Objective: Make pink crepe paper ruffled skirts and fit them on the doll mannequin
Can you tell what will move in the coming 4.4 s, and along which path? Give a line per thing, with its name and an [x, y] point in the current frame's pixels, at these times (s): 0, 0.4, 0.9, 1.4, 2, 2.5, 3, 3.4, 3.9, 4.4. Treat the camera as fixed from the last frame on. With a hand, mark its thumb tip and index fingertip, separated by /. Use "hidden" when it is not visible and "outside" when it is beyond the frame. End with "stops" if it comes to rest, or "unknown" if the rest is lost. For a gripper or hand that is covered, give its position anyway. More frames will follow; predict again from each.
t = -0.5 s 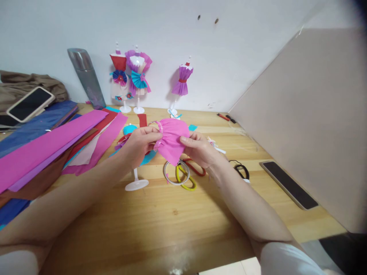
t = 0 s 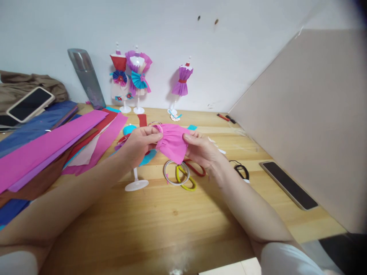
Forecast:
pink ruffled crepe paper skirt: [173, 142] [173, 138] [170, 134] [171, 135] [174, 134] [174, 134] [175, 131] [172, 126] [173, 129] [177, 147]
left hand: [167, 135]/[158, 142] [164, 131]/[158, 137] [163, 130]/[158, 136] [164, 132]/[161, 136] [167, 133]/[164, 141] [167, 139]/[160, 143] [167, 136]/[159, 141] [165, 132]/[160, 138] [166, 132]/[159, 139] [163, 147]/[155, 150]
right hand: [182, 137]/[175, 136] [189, 131]/[189, 133] [175, 141]/[173, 140] [174, 140]/[173, 137] [175, 138]/[174, 134] [183, 132]/[174, 131] unknown

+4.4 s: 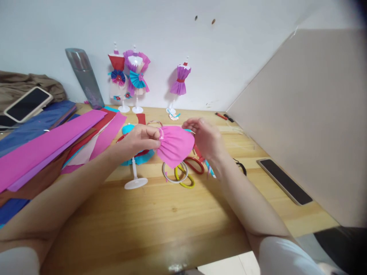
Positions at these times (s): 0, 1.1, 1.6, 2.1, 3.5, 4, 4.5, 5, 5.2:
pink ruffled crepe paper skirt: [175, 144] [174, 185] [168, 184] [174, 174] [137, 199] [134, 194] [133, 191] [135, 186] [131, 189]
left hand: [161, 145]/[153, 148] [159, 177]/[159, 181] [159, 172]/[159, 171] [153, 138]/[160, 139] [132, 179]/[131, 178] [130, 181]/[130, 177] [131, 179]/[130, 176] [129, 169]/[132, 169] [125, 173]/[128, 174]
right hand: [196, 119]/[189, 124] [180, 163]/[178, 166] [178, 161]/[180, 162] [197, 153]/[199, 157] [152, 172]/[153, 172] [153, 173]/[152, 171] [157, 171]/[150, 170] [152, 169]/[152, 170] [149, 170]/[151, 170]

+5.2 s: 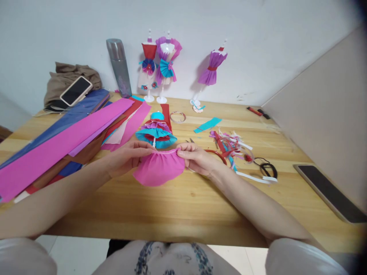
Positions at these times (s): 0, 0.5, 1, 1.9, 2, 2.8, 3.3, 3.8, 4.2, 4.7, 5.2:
pink ruffled crepe paper skirt: [160, 167] [156, 165] [156, 155] [157, 149] stops
left hand: [157, 152]/[157, 155] [149, 150]/[149, 153] [148, 141]/[146, 143] [148, 142]/[145, 142] [148, 141]/[145, 142] [146, 140]/[149, 139] [147, 143]/[145, 142] [147, 141]/[149, 140] [145, 139]/[148, 140] [147, 140]/[150, 138] [150, 143]/[153, 141]
right hand: [177, 154]/[177, 155] [174, 152]/[174, 155] [173, 146]/[175, 143] [173, 146]/[172, 139] [173, 146]/[173, 139] [173, 146]/[171, 140] [172, 148]/[170, 142] [172, 147]/[170, 140] [172, 147]/[170, 139] [171, 147]/[169, 140] [177, 143]/[170, 142]

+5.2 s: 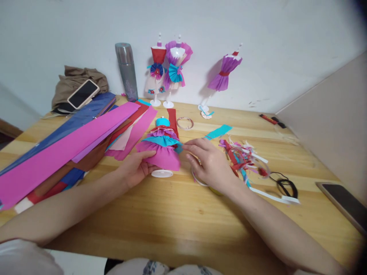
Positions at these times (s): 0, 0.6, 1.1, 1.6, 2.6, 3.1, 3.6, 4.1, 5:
pink ruffled crepe paper skirt: [161, 157] [161, 154] [164, 151] [164, 150] [164, 151] [166, 150] [169, 150] [168, 150] [166, 151]
left hand: [156, 152]/[159, 150] [156, 149]/[160, 145] [158, 147]/[161, 141] [158, 147]/[160, 143] [159, 146]/[162, 139] [161, 147]/[163, 140] [159, 146]/[162, 140] [158, 144]/[163, 138] [157, 141]/[167, 137]
right hand: [185, 154]/[178, 151] [176, 143]/[164, 139] [174, 142]/[163, 142] [175, 143]/[164, 142] [179, 145]/[163, 129] [180, 141]/[167, 124] [188, 139]/[176, 134] [181, 140]/[168, 136] [171, 153]/[163, 135]

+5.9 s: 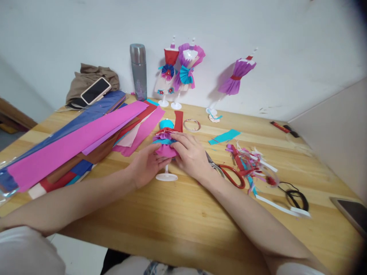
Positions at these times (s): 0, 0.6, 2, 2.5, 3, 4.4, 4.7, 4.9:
pink ruffled crepe paper skirt: [166, 150] [163, 155] [161, 151] [174, 149] [174, 152] stops
doll mannequin with teal layered dress: [166, 140] [162, 143] [163, 144] [166, 148] stops
left hand: [163, 144]/[168, 140] [153, 150]/[154, 140] [158, 142]/[160, 142] [162, 144]/[162, 146] [164, 145]/[164, 149] [163, 141]/[162, 145] [161, 142]/[158, 146] [162, 142]/[158, 146]
right hand: [173, 149]/[168, 148] [172, 152]/[167, 151] [168, 150]/[161, 151] [180, 145]/[172, 146] [176, 151]/[174, 152] [171, 157]/[172, 155] [172, 157]/[170, 155] [174, 155]/[168, 150]

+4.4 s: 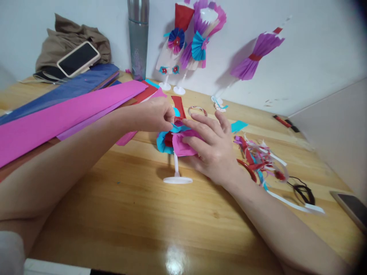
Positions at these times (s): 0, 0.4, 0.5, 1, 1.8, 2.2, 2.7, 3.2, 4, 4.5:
pink ruffled crepe paper skirt: [183, 144] [182, 145] [180, 143] [183, 143] [189, 148] [189, 144] [195, 140] [193, 140] [195, 138] [188, 141]
left hand: [167, 126]/[166, 131] [165, 128]/[161, 132] [165, 128]/[161, 133] [170, 130]/[168, 133] [166, 131]/[165, 135] [168, 132]/[166, 136] [168, 129]/[166, 130] [167, 131]/[167, 130] [165, 128]/[167, 129] [169, 135]/[169, 136]
right hand: [179, 146]/[179, 144] [180, 147]/[178, 143] [183, 143]/[176, 137] [197, 136]/[184, 125] [206, 176]/[167, 159] [187, 170]/[164, 148] [184, 161]/[178, 149] [180, 162]/[163, 147] [182, 156]/[172, 140] [184, 162]/[162, 150]

